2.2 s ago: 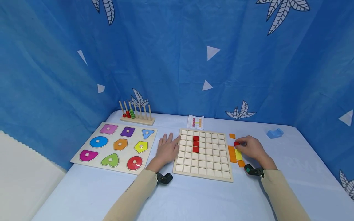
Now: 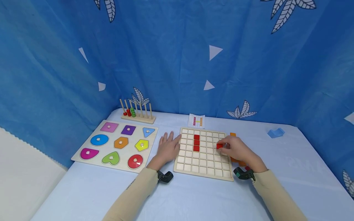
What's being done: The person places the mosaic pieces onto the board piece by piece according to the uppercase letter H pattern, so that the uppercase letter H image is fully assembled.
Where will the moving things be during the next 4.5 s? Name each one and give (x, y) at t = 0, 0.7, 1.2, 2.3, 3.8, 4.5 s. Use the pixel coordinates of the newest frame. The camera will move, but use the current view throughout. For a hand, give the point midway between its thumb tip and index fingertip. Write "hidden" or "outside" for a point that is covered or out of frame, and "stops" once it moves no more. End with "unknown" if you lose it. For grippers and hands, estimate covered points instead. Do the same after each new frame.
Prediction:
red square mosaic tile: (220, 146) (204, 152) (199, 154) (197, 154) stops
right hand: (218, 148) (202, 154) (197, 156) (196, 157) (206, 155) (236, 161)

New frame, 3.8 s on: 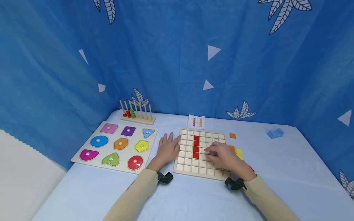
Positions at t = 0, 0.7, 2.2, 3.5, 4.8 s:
red square mosaic tile: (253, 169) (253, 169) (248, 168) (248, 168) (220, 159)
right hand: (206, 155) (236, 161) (247, 171) (248, 172) (218, 163)

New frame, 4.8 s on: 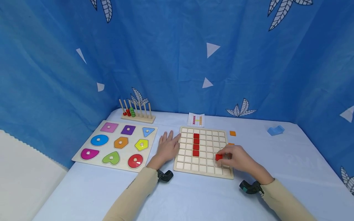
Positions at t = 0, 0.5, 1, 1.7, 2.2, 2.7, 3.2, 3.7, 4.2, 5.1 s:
red square mosaic tile: (219, 157) (199, 157) (195, 157) (196, 159) stops
right hand: (218, 161) (197, 161) (192, 160) (193, 162) (193, 162) (194, 162) (193, 163) (193, 163) (194, 163) (197, 161)

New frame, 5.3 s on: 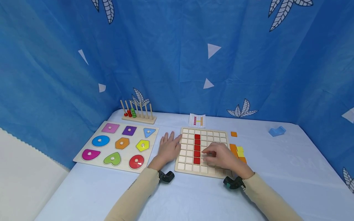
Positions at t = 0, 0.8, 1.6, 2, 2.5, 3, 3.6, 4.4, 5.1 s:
yellow square mosaic tile: (240, 149) (240, 149) (240, 149) (240, 148) (239, 146) (239, 146) (240, 143) (239, 143) (233, 144)
right hand: (203, 158) (226, 145) (238, 146) (239, 146) (239, 147) (238, 148) (240, 146) (238, 146) (232, 146)

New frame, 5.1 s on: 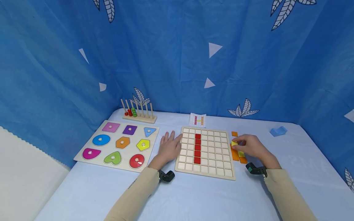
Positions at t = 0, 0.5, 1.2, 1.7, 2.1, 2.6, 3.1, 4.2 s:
yellow square mosaic tile: (234, 144) (224, 146) (208, 146) (205, 145) (204, 146) stops
right hand: (233, 146) (222, 149) (206, 149) (203, 148) stops

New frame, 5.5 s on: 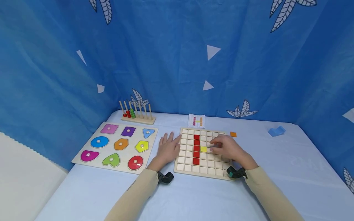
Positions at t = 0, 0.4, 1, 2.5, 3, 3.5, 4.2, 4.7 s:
right hand: (211, 148) (225, 149) (235, 154) (242, 156) (241, 156) (241, 156) (242, 155) (238, 154)

